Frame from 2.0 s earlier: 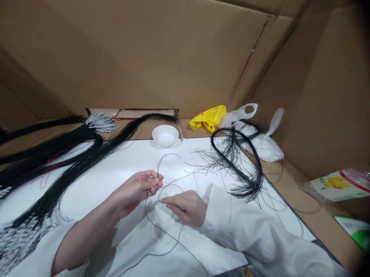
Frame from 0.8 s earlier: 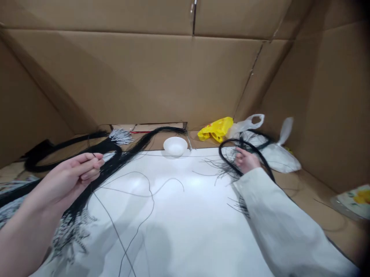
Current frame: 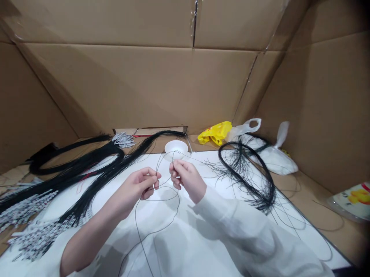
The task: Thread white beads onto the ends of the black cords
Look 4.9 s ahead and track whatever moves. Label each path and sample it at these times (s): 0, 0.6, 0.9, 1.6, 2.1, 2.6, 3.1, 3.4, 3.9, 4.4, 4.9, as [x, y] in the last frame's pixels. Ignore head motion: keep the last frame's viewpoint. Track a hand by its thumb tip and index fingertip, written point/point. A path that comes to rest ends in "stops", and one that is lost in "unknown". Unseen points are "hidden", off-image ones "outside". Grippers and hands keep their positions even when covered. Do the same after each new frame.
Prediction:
small bunch of thin black cords: [137, 215] [148, 215] [153, 214] [172, 195] [170, 189] [157, 199] [180, 204] [190, 202] [197, 201] stops
left hand: [162, 178]/[158, 184] [160, 176]/[159, 178] [171, 186]/[168, 190] [173, 192]/[169, 200] [165, 188]/[167, 204] [165, 176]/[165, 184] [193, 170]/[191, 178] [213, 163]/[209, 165] [217, 163]/[212, 166] stops
right hand: [172, 161]/[171, 170] [160, 189]/[161, 188] [173, 164]/[165, 169] [189, 151]/[188, 165] [190, 154]/[187, 165] [226, 172]/[225, 174] [223, 171]/[222, 171] [223, 169]/[221, 169] [221, 169]/[221, 169] [222, 166]/[222, 168] [223, 165]/[222, 168]

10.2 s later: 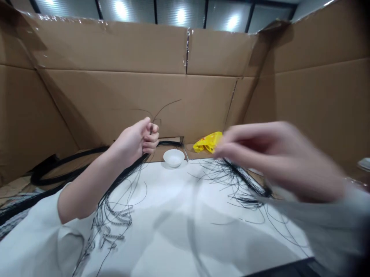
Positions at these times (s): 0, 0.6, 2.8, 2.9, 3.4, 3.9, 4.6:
small bunch of thin black cords: [138, 175] [148, 187] [191, 199] [184, 198] [176, 195] [181, 205] [193, 203]
left hand: [154, 123]/[155, 133] [175, 148]/[175, 154] [168, 185]/[170, 171] [178, 175]/[180, 166] [185, 169]/[187, 175] [180, 173]/[183, 174] [185, 176]/[184, 173]
right hand: [216, 153]/[213, 162] [169, 158]/[168, 143] [206, 143]/[215, 151] [194, 152]/[202, 159] [216, 150]/[220, 158] [185, 171]/[184, 175] [186, 172]/[185, 177]

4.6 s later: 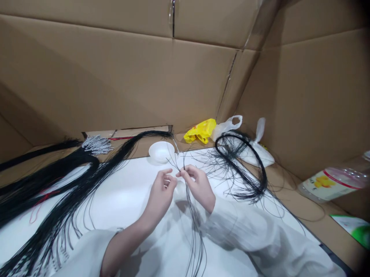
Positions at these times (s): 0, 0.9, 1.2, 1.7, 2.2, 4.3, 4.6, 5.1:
small bunch of thin black cords: [193, 214] [199, 212] [203, 217] [196, 207] [205, 210] [210, 152] [204, 197] [172, 194]
left hand: [179, 178]/[178, 173] [179, 175]/[175, 186] [175, 170]/[177, 171] [159, 157]/[162, 155] [145, 150]/[149, 145] [114, 165]/[117, 166] [171, 195]/[172, 197] [162, 192]/[164, 193]
right hand: [180, 172]/[179, 178] [183, 184]/[177, 185] [183, 192]/[176, 196] [195, 208]/[188, 216] [209, 210]/[202, 220] [286, 116]/[294, 121] [228, 142]/[233, 137] [169, 194]/[167, 202]

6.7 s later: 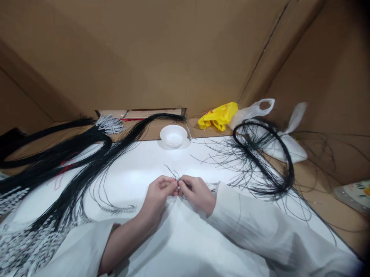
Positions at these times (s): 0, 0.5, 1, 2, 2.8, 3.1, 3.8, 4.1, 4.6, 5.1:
left hand: [180, 183]/[177, 184] [181, 181]/[180, 184] [178, 178]/[178, 183] [173, 175]/[173, 178] [172, 180]/[167, 177] [172, 181]/[177, 174] [172, 178]/[175, 181] [170, 178]/[172, 180] [169, 176]/[172, 176] [168, 176]/[170, 178]
right hand: [179, 182]/[181, 191] [180, 179]/[184, 189] [178, 183]/[182, 192] [184, 179]/[174, 175] [185, 182]/[175, 177] [185, 181]/[175, 173] [181, 180]/[178, 179] [178, 178]/[177, 177] [177, 176]/[174, 175] [181, 172]/[179, 174]

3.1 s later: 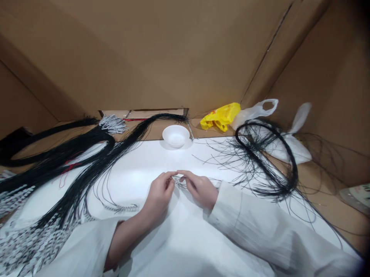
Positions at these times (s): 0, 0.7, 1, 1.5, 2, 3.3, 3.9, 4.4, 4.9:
left hand: [174, 181]/[179, 174] [175, 178]/[177, 180] [172, 178]/[174, 180] [171, 176]/[175, 176] [171, 176]/[172, 178] [174, 178]/[176, 176] [172, 184]/[182, 174] [173, 183]/[179, 179] [159, 165]/[163, 165]
right hand: [187, 181]/[178, 173] [183, 180]/[180, 179] [180, 178]/[179, 177] [180, 176]/[176, 175] [183, 172]/[182, 174] [181, 176]/[180, 179] [183, 176]/[185, 181] [182, 180]/[183, 184] [184, 176]/[183, 182]

